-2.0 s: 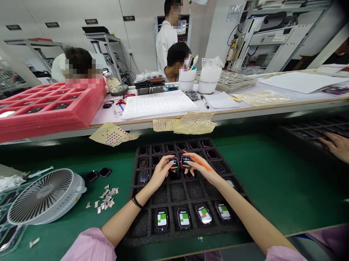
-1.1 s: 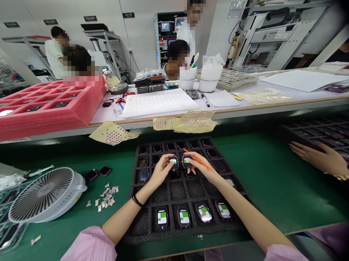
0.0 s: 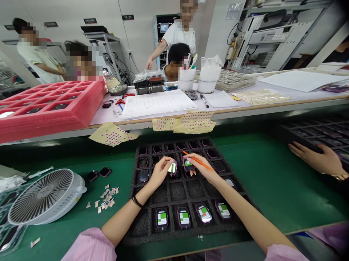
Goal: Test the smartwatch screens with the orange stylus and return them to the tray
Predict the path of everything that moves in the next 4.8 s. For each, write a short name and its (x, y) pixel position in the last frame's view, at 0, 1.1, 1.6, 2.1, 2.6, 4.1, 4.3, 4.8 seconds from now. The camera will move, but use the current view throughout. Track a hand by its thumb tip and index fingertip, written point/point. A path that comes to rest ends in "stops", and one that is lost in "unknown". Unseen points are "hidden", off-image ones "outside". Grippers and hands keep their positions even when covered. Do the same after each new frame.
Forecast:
left hand: (175, 160)/(175, 163) (173, 161)/(174, 158) (172, 159)/(174, 160) (178, 168)/(176, 158) (173, 160)/(173, 161) stops
right hand: (187, 159)/(184, 158) (187, 162)/(182, 155) (186, 164)/(182, 155) (188, 158)/(185, 157) (185, 167)/(182, 156) (186, 166)/(181, 156) (185, 167)/(183, 156) (188, 159)/(184, 157)

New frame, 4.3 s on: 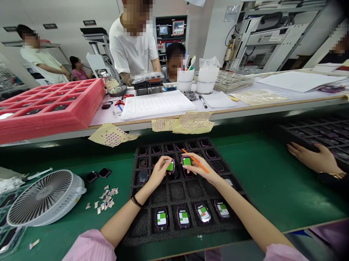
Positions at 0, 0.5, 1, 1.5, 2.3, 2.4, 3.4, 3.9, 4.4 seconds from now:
orange stylus: (196, 161) (197, 160) (195, 162) (192, 165) (194, 168) (195, 168) (207, 163) (208, 166) (207, 166)
purple smartwatch: (171, 166) (170, 167) (176, 165) (175, 169) stops
purple smartwatch: (187, 162) (189, 163) (185, 164) (182, 168) stops
left hand: (172, 160)/(172, 161) (172, 160)/(171, 161) (180, 171)/(178, 158) (178, 173)/(180, 161) (181, 177)/(184, 164) (181, 177)/(184, 164) (182, 175)/(180, 160) stops
right hand: (184, 167)/(182, 156) (187, 159)/(183, 157) (185, 158)/(180, 157) (182, 165)/(176, 158) (183, 174)/(177, 165) (182, 174)/(176, 165) (204, 152)/(197, 164) (203, 154)/(196, 168) (202, 155)/(195, 169)

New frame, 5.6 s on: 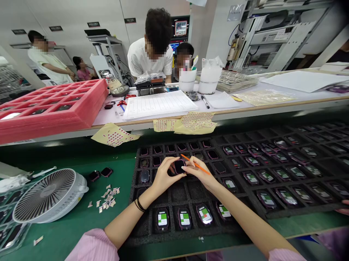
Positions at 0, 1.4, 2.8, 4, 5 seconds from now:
purple smartwatch: (176, 167) (174, 159) (176, 163) (178, 164) (172, 160)
left hand: (185, 175)/(181, 159) (170, 157)/(179, 157) (182, 172)/(176, 156) (183, 171)/(182, 159) (178, 165)/(171, 154)
right hand: (183, 168)/(193, 168) (189, 160)/(198, 165) (190, 160)/(198, 165) (184, 163)/(193, 167) (180, 172)/(176, 160)

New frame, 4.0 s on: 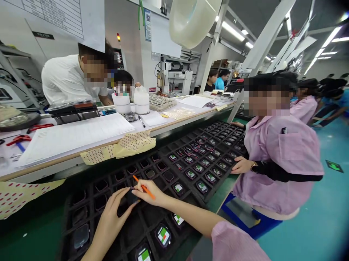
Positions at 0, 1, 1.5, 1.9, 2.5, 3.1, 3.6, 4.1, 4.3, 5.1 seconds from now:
orange stylus: (144, 188) (139, 193) (143, 193) (142, 201) (138, 206) (146, 186) (160, 176) (162, 179) (168, 177) (184, 188)
purple smartwatch: (127, 197) (119, 195) (122, 198) (122, 207) (122, 207) (121, 199) (121, 212) (122, 213) (121, 214) (104, 260)
purple smartwatch: (134, 194) (126, 197) (127, 196) (127, 203) (126, 204) (132, 192) (155, 182) (157, 188) stops
left hand: (133, 204)/(130, 189) (125, 199)/(117, 188) (128, 201)/(124, 190) (128, 207)/(133, 199) (122, 204)/(129, 204) (132, 203)/(127, 194) (128, 219)/(128, 202) (124, 224)/(122, 206) (128, 218)/(126, 203) outside
right hand: (132, 193)/(143, 192) (128, 208)/(122, 195) (133, 197)/(126, 196) (135, 202)/(123, 203) (133, 207)/(121, 204) (135, 190)/(129, 187) (150, 180)/(148, 178) (156, 184)/(153, 181) (162, 181)/(161, 180) (177, 188)/(175, 191)

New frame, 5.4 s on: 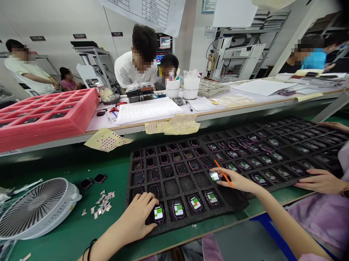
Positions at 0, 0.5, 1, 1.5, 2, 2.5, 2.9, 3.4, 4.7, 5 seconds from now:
orange stylus: (224, 174) (222, 162) (204, 159) (188, 156) stops
purple smartwatch: (158, 213) (159, 210) (165, 159) (164, 160) (166, 163) stops
purple smartwatch: (215, 176) (215, 162) (187, 147) (180, 155) (178, 160) stops
left hand: (154, 224)/(158, 208) (157, 218)/(160, 203) (171, 162)/(165, 153) (170, 164)/(165, 155) (166, 160)/(166, 157) (167, 161)/(167, 158) (168, 162)/(166, 158) (167, 161)/(167, 158) stops
right hand: (217, 181)/(209, 172) (216, 167)/(209, 156) (188, 152)/(184, 142) (179, 164)/(178, 152) (181, 158)/(177, 155) (179, 161)/(176, 156) (179, 160)/(177, 157) stops

